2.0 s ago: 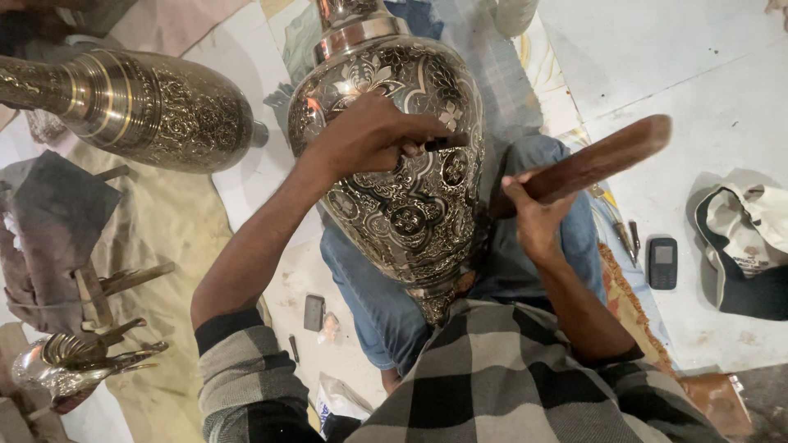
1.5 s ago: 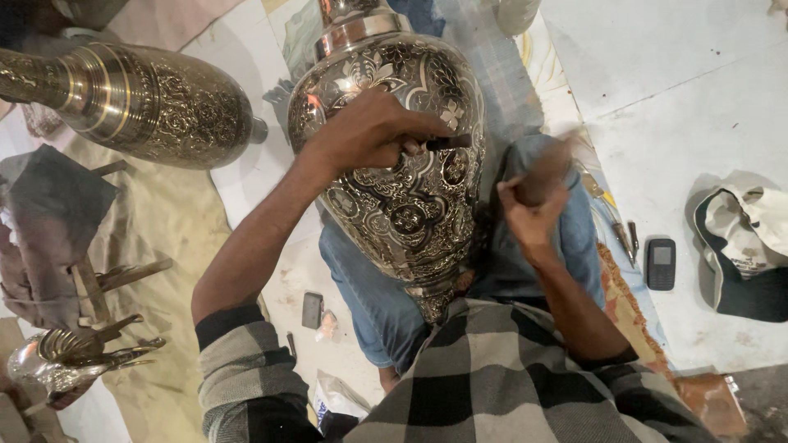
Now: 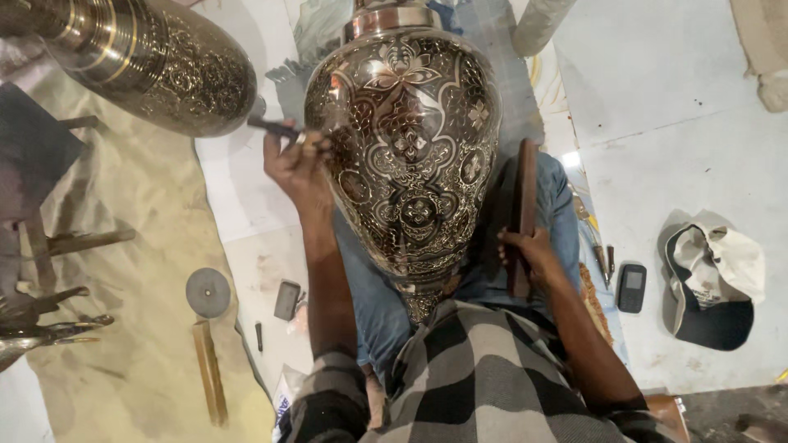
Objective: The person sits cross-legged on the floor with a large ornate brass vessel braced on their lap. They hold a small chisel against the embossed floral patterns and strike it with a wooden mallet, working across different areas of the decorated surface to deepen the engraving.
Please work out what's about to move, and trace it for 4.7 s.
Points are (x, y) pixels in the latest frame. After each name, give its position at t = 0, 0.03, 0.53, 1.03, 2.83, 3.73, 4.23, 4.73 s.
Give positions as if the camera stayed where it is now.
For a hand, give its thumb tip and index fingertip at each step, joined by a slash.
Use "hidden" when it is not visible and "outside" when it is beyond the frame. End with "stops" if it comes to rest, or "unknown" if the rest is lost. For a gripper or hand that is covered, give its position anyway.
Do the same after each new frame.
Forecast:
large engraved brass vessel: (404, 148) (404, 148) (404, 148) (399, 153) (407, 188) (414, 222) stops
small dark metal chisel: (286, 130) (278, 151) (284, 246) (286, 92) (272, 180) (403, 258) (429, 263) (432, 273)
dark wooden mallet stick: (523, 217) (521, 219) (506, 225) (470, 257) (491, 258) (516, 260) (492, 249) (474, 253)
left hand: (314, 127)/(300, 116) (297, 141)/(281, 130) (282, 237)/(280, 223) (291, 67)/(314, 55) (282, 144)/(232, 151) (424, 262)/(409, 255) (432, 257)/(426, 246) (426, 259)/(432, 249)
right hand: (490, 220)/(495, 218) (488, 223)/(491, 221) (478, 220)/(473, 223) (458, 243)/(432, 242) (472, 245)/(451, 258) (481, 283)/(489, 276) (498, 289)/(508, 275) (523, 278)/(523, 253)

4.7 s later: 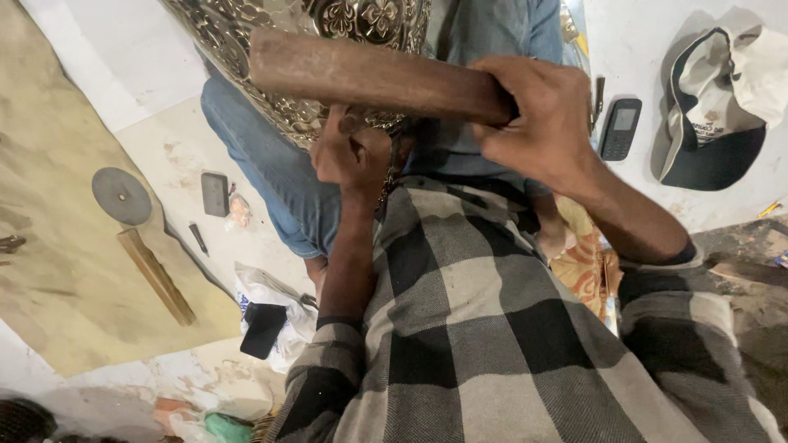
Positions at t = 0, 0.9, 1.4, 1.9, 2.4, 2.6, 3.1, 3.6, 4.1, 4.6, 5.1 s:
small dark metal chisel: (350, 124) hidden hidden hidden hidden hidden hidden hidden hidden (312, 112) hidden
dark wooden mallet stick: (406, 84) (394, 97) (369, 116) (347, 132) (358, 113) (339, 104) (365, 96) (390, 83) (329, 120) (354, 33) (332, 139)
left hand: (337, 103)/(343, 85) (355, 98)/(348, 93) (388, 100)/(356, 86) (369, 117)/(344, 85) (371, 98)/(357, 94) (368, 100)/(353, 91) (352, 116)/(347, 92) (345, 112)/(331, 74) (351, 102)/(336, 88) (322, 101)/(305, 91) (356, 131)/(350, 83)
right hand: (479, 116)/(478, 72) (462, 111)/(451, 83) (454, 103)/(457, 88) (442, 119)/(438, 98) (432, 111)/(428, 84) (439, 116)/(432, 85) (445, 109)/(440, 73) (446, 86)/(442, 63) (416, 96)/(414, 68) (424, 114)/(435, 68) (414, 125)/(379, 85)

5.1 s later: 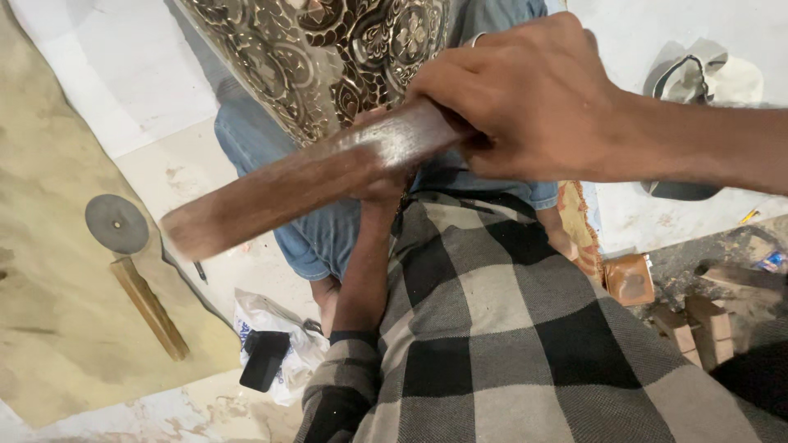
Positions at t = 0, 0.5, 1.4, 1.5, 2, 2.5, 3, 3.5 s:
small dark metal chisel: hidden hidden hidden (369, 133) (367, 132) (366, 130) (344, 152) hidden
dark wooden mallet stick: (382, 148) (449, 107) (448, 111) (403, 151) (453, 104) (401, 145) (402, 91) (441, 113)
left hand: (395, 143)/(386, 100) (373, 112)/(380, 94) (372, 135)/(374, 106) (386, 130)/(375, 102) (348, 154)/(363, 101) (403, 135)/(375, 101) (358, 130)/(336, 126) (388, 120)/(368, 107)
right hand: (458, 134)/(432, 96) (443, 122)/(445, 93) (437, 104)/(466, 95) (438, 115)/(453, 99) (449, 119)/(455, 91) (444, 126)/(446, 91) (469, 107)/(446, 66) (440, 149)/(427, 102)

